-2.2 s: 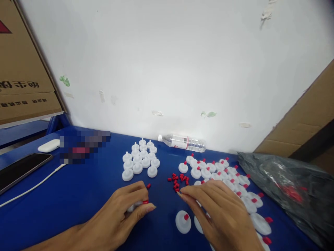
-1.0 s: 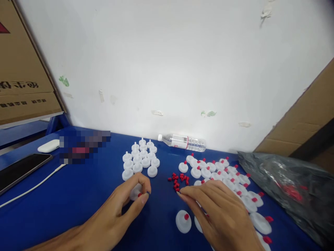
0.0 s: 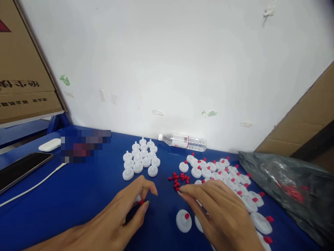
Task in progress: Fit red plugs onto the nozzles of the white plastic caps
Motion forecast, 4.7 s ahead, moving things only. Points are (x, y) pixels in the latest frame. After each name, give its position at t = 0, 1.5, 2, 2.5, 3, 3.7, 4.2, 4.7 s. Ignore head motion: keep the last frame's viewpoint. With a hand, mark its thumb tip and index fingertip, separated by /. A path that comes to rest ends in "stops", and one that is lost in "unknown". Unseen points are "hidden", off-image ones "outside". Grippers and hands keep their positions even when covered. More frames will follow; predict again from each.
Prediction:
white plastic nozzle cap: (138, 199) hidden hidden hidden (140, 207) (165, 228) (165, 232) (168, 227)
small red plug: (141, 202) (144, 215) (149, 210) (149, 203) (149, 204) hidden hidden (154, 218)
left hand: (145, 200)/(152, 193) (146, 219)/(154, 223) (153, 214)/(152, 224) (150, 210)/(154, 212) (150, 205)/(162, 200) (146, 215)/(144, 229) (138, 242)/(155, 209) (158, 225)/(153, 230)
right hand: (191, 191)/(182, 193) (206, 196)/(183, 189) (193, 197)/(181, 193) (194, 195)/(179, 192) (186, 194)/(177, 183) (165, 223)/(165, 205) (158, 237)/(162, 207) (164, 223)/(164, 205)

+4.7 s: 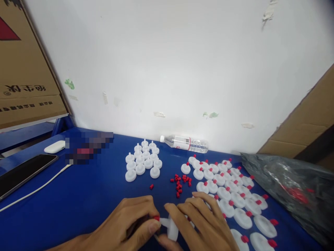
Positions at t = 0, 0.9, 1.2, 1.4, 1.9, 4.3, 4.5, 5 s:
white plastic nozzle cap: (171, 228) (164, 242) (169, 238) (169, 237) (167, 243) (170, 240) (172, 231) (168, 221)
small red plug: (157, 219) hidden hidden hidden (153, 226) (156, 230) (157, 229) (157, 225)
right hand: (167, 224)/(167, 206) outside/(158, 224) (163, 232)/(165, 219) (166, 227)/(166, 218) (169, 229)/(165, 222) (174, 219)/(172, 232) (168, 230)/(171, 219) (171, 233)/(174, 208)

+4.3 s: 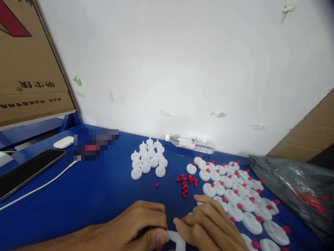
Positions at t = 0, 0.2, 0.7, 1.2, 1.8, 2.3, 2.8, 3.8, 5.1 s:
white plastic nozzle cap: (179, 241) (181, 232) (177, 221) (165, 226) stops
white plastic nozzle cap: (160, 171) (160, 171) (160, 171) (160, 171) (160, 171) (160, 171) (160, 171) (160, 184) (163, 185)
small red plug: (165, 230) (165, 229) (166, 225) (166, 222) stops
left hand: (173, 240)/outside (167, 230)/(163, 248) (165, 218)/(154, 238) (161, 196)/(150, 217) (157, 190)/(163, 183) (154, 187)/(158, 189) (156, 177)/(166, 175) (161, 177)/(164, 180) (161, 182)/(164, 182)
right hand: (183, 220)/(181, 233) (179, 232)/(180, 220) (182, 234)/(183, 209) (191, 205)/(185, 199) (194, 214)/(184, 206) (192, 214)/(183, 206) (192, 210)/(181, 207) (189, 210)/(182, 208) (191, 212)/(181, 206)

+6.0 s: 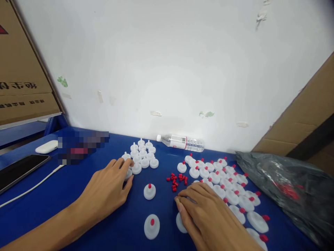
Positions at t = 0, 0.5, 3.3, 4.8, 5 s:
white plastic nozzle cap: (150, 192) (150, 192) (150, 192) (167, 202) (169, 199)
white plastic nozzle cap: (128, 173) (139, 182) (141, 176) (157, 214) (159, 208)
small red plug: hidden hidden (141, 190) hidden (161, 207)
left hand: (130, 173)/(133, 166) (139, 184)/(152, 175) (139, 190)/(151, 177) (147, 208)/(157, 200) (143, 193)/(152, 193)
right hand: (183, 200)/(179, 214) (169, 213)/(166, 214) unknown

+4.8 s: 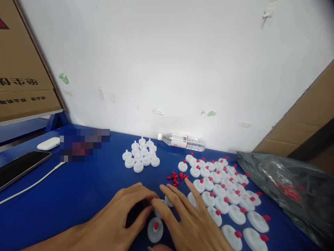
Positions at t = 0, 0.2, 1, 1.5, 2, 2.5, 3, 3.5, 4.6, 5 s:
white plastic nozzle cap: (155, 230) (155, 230) (170, 227) (186, 214) hidden hidden hidden hidden hidden hidden
white plastic nozzle cap: (138, 167) (138, 167) (138, 167) (138, 167) (138, 167) (138, 167) (148, 182) (150, 198) (152, 209) (151, 217)
small red plug: (156, 226) (156, 226) (174, 224) hidden hidden hidden hidden hidden hidden hidden
small red plug: hidden hidden hidden hidden hidden hidden hidden hidden (161, 208) (165, 216)
left hand: (148, 205)/(158, 198) (144, 191)/(153, 191) (145, 189)/(151, 197) (144, 191)/(151, 199) (144, 190)/(151, 199) (136, 173)/(143, 158) (144, 180)/(152, 178) (149, 205)/(159, 184) (157, 223)/(162, 204) (151, 234)/(154, 201)
right hand: (143, 242)/(154, 201) (143, 243)/(155, 209) (174, 215)/(173, 218) (190, 210)/(181, 204) (204, 203)/(197, 197) (186, 205)/(173, 199) (166, 220)/(156, 223) (178, 192)/(173, 186) (170, 209)/(162, 210) (168, 219)/(165, 221)

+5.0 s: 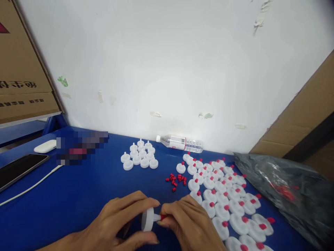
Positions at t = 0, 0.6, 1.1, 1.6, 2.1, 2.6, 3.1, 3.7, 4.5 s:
white plastic nozzle cap: (149, 219) (149, 226) (170, 236) (177, 231) (184, 226) (184, 226) (184, 226) (184, 226) hidden
white plastic nozzle cap: (128, 165) (128, 165) (128, 165) (128, 165) (137, 174) (140, 179) stops
small red plug: (163, 218) (162, 225) hidden hidden hidden hidden hidden hidden hidden
left hand: (149, 237)/(152, 203) (146, 243)/(150, 208) (131, 164)/(131, 152) (130, 171)/(130, 156) (137, 179)/(142, 167) (138, 185)/(146, 164) (139, 183)/(147, 166) (139, 183)/(147, 167) (142, 184)/(148, 176)
right hand: (166, 220)/(162, 223) (160, 223)/(164, 236) (176, 210)/(178, 228) (155, 233)/(155, 240) (178, 196)/(167, 186) (177, 197)/(172, 182) (178, 197)/(170, 186) (180, 195)/(173, 189) (175, 214)/(167, 202)

